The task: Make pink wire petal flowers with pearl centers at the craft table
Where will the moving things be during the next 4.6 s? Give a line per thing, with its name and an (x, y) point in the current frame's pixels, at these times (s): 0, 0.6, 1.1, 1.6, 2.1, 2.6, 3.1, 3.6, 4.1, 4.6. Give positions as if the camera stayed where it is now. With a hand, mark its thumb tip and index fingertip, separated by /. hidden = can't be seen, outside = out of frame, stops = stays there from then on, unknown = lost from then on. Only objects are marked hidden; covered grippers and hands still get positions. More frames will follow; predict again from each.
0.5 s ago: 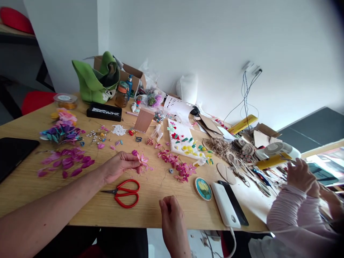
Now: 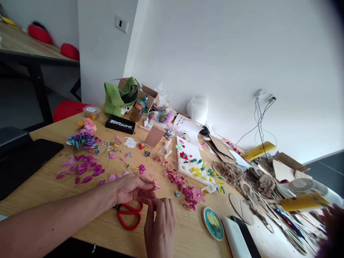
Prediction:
pink wire petal flower with pearl center: (154, 184) (148, 159) (145, 162) (144, 161) (146, 163) (146, 164) (145, 163) (145, 165) (143, 169) (149, 182)
left hand: (156, 187)/(154, 187) (150, 161)/(149, 161) (147, 162)/(147, 163) (147, 162)/(146, 164) (147, 165)/(148, 166) (148, 167)/(149, 168) (146, 165)/(148, 165) (148, 167)/(148, 167) (148, 171)/(145, 175) (148, 183)/(146, 190)
right hand: (153, 201)/(149, 206) (166, 160)/(160, 166) (154, 168)/(154, 176) (154, 169)/(154, 178) (155, 167)/(154, 175) (157, 166)/(155, 173) (156, 167)/(154, 174) (155, 167)/(153, 174) (150, 173)/(147, 178) (153, 169)/(152, 175)

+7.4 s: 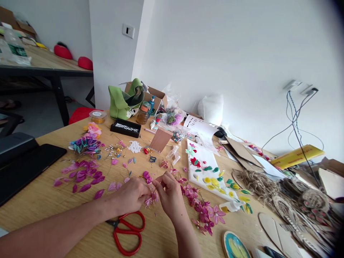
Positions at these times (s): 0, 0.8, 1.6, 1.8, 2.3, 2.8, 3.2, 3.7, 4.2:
pink wire petal flower with pearl center: (153, 191) (146, 179) (150, 175) (149, 177) (156, 196) (150, 174) (149, 176) (155, 191) (150, 173)
right hand: (156, 180)/(156, 189) (150, 185)/(148, 194) (158, 176)/(159, 186) (153, 182)/(152, 190) (157, 179)/(158, 188) (159, 176)/(161, 188) (150, 184)/(148, 194) (162, 175)/(163, 185) (161, 178)/(160, 191)

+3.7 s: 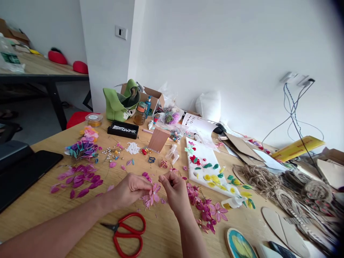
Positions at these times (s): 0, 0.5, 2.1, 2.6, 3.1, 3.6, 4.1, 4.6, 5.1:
pink wire petal flower with pearl center: (154, 192) (148, 174) (146, 186) (152, 180) (147, 175) (150, 177) (150, 181) (150, 176) (148, 171)
left hand: (153, 191)/(152, 204) (148, 176)/(151, 178) (147, 186)/(148, 195) (152, 182)/(154, 188) (148, 174)/(150, 176) (150, 179)/(155, 180) (151, 182)/(157, 181) (151, 178)/(154, 179) (149, 173)/(152, 174)
right hand: (160, 175)/(162, 186) (159, 179)/(159, 192) (150, 186)/(147, 197) (161, 173)/(162, 184) (152, 184)/(149, 195) (167, 176)/(157, 186) (155, 177)/(156, 193) (159, 172)/(156, 185) (156, 173)/(149, 175)

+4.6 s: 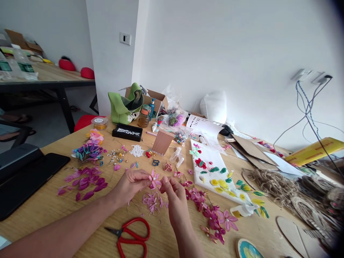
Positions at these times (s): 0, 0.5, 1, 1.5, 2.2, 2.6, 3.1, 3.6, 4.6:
pink wire petal flower with pearl center: (154, 180) (152, 175) (150, 171) (153, 175) stops
left hand: (155, 182)/(158, 183) (153, 177)/(156, 178) (152, 175)/(152, 174) (153, 178)/(153, 178) (152, 180)/(153, 182) (153, 181)/(153, 183) stops
right hand: (163, 176)/(160, 189) (160, 177)/(153, 179) (161, 178)/(157, 182) (154, 179)/(154, 186) (155, 184)/(154, 178) (154, 182)/(151, 185) (154, 183)/(155, 189) (148, 186)/(151, 191) (149, 185)/(149, 189)

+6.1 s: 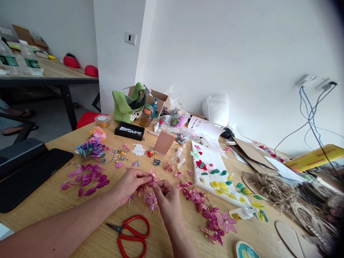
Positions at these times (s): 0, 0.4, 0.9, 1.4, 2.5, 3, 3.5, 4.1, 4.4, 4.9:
pink wire petal flower with pearl center: (153, 177) (154, 177) (154, 177) (151, 178) (157, 207) (155, 193) (154, 181) stops
left hand: (158, 178)/(156, 184) (158, 179)/(155, 184) (157, 181)/(155, 182) (153, 179)/(154, 181) (159, 205)/(156, 216) (156, 193)/(153, 199) (151, 180)/(154, 184) (150, 184)/(156, 189) stops
right hand: (151, 181)/(150, 188) (153, 181)/(151, 187) (154, 181)/(153, 188) (155, 193)/(149, 193) (162, 186)/(162, 193) (158, 186)/(157, 193) (164, 179)/(163, 187) (158, 186)/(155, 187) (159, 186)/(155, 190) (160, 187)/(156, 190)

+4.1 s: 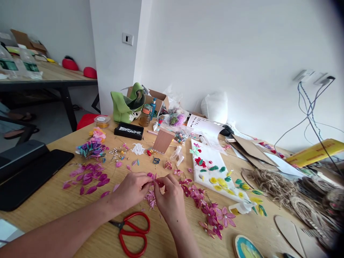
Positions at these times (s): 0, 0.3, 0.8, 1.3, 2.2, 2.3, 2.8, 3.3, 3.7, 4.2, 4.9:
pink wire petal flower with pearl center: (154, 182) (153, 182) (154, 181) (154, 181) (154, 179) (154, 180) (154, 185) (152, 188) (150, 185) stops
left hand: (149, 181)/(155, 186) (149, 182)/(154, 187) (149, 182)/(154, 187) (150, 182)/(155, 187) (153, 179)/(152, 184) (153, 180)/(151, 186) (152, 184)/(152, 188) (151, 187)/(151, 188) (149, 184)/(146, 189) stops
right hand: (158, 183)/(154, 184) (158, 183)/(154, 187) (159, 184)/(155, 187) (158, 184)/(156, 188) (164, 175)/(160, 172) (160, 178)/(157, 174) (160, 179)/(156, 183) (156, 181)/(154, 186) (158, 179)/(154, 191) (153, 185)/(149, 198) (154, 184)/(151, 198)

